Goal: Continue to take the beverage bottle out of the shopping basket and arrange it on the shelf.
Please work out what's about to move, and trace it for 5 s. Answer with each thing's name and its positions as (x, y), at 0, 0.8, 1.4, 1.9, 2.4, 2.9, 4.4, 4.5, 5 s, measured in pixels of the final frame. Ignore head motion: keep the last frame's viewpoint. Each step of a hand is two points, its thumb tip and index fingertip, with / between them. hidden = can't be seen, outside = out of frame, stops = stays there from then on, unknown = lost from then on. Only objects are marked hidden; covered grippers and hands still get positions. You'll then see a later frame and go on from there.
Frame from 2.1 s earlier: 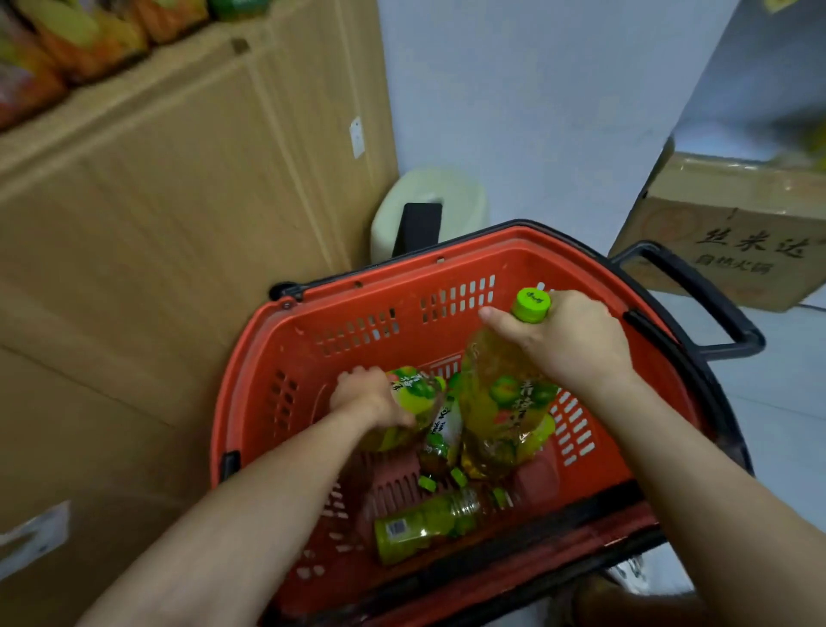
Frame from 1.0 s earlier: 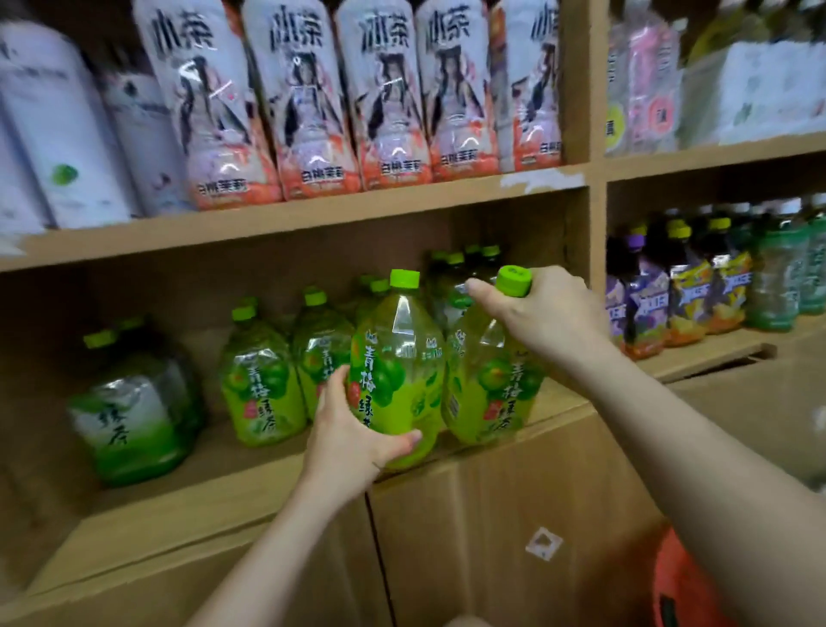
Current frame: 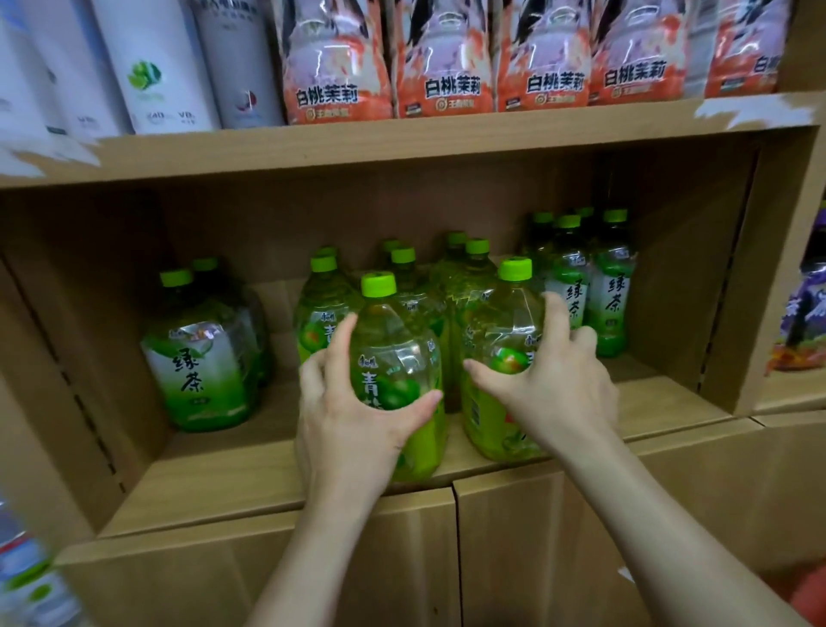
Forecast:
large green plum tea bottle: (394, 381) (338, 365) stops
large green plum tea bottle: (508, 366) (428, 355) (425, 353) (436, 353) stops
left hand: (440, 395)/(358, 310) (383, 408)/(288, 332) (384, 412)/(291, 328) (420, 357)/(416, 313) outside outside outside outside outside
right hand: (465, 364)/(547, 291) (393, 374)/(459, 309) (401, 384)/(452, 310) (539, 396)/(523, 355) outside outside outside outside outside

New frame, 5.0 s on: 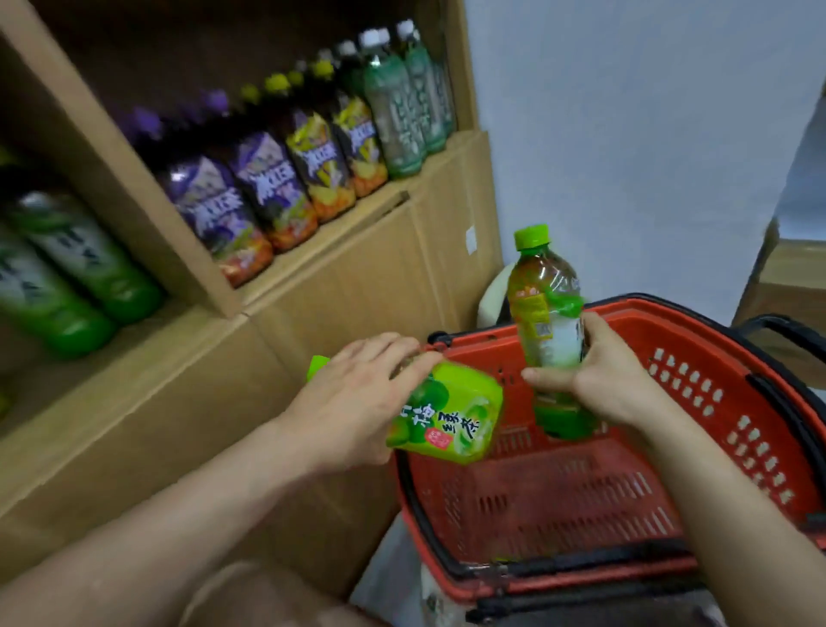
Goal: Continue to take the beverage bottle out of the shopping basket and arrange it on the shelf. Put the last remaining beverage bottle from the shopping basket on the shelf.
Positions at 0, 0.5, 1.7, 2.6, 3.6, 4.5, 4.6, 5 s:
large green plum tea bottle: (426, 407) outside outside outside outside outside stops
small green tea bottle with white and green label: (552, 336) (133, 311) (70, 271) (70, 246) stops
left hand: (378, 461)/(430, 359) outside (97, 294)/(55, 299) outside outside (329, 376)/(347, 369) (424, 391)/(434, 387) (550, 513)/(547, 484)
right hand: (523, 378)/(550, 334) (113, 382)/(149, 309) (117, 357)/(115, 294) outside outside (504, 390)/(498, 374) (569, 425)/(566, 408) (598, 461)/(601, 414)

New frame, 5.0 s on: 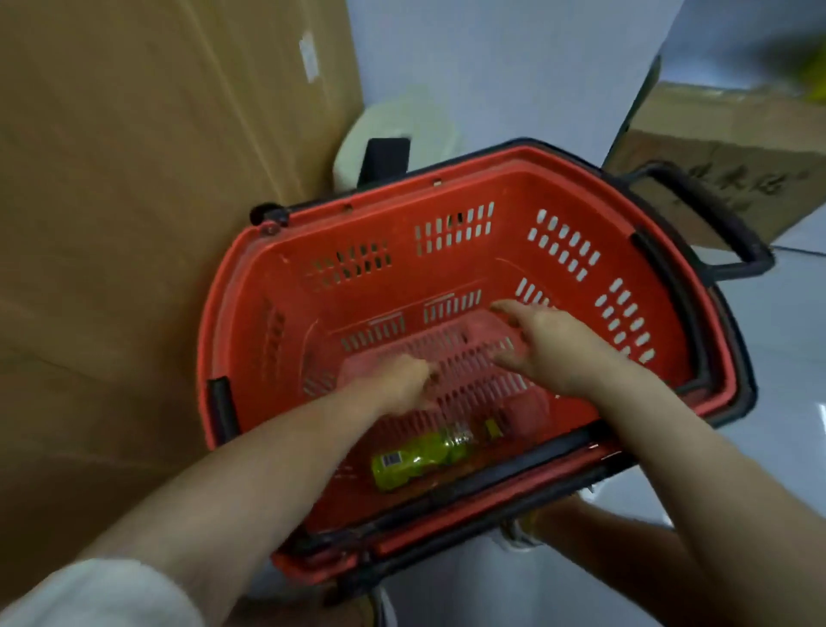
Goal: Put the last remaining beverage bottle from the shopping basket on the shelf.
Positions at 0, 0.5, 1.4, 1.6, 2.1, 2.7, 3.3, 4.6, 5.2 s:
small yellow-green plum tea bottle: (430, 454) (437, 456) (434, 391) (399, 360) (341, 291) hidden hidden hidden hidden
red shopping basket: (471, 362) (471, 362) (505, 415) (526, 379) (600, 559) (600, 559) (600, 559) hidden hidden
left hand: (435, 410)/(431, 378) (426, 482)/(421, 451) (243, 358)/(196, 289) (287, 336)/(244, 283) (366, 343)/(315, 174) unknown
right hand: (488, 357)/(490, 301) (508, 423)/(509, 363) (465, 429)/(472, 358) (428, 401)/(448, 310) (377, 411)/(324, 161) unknown

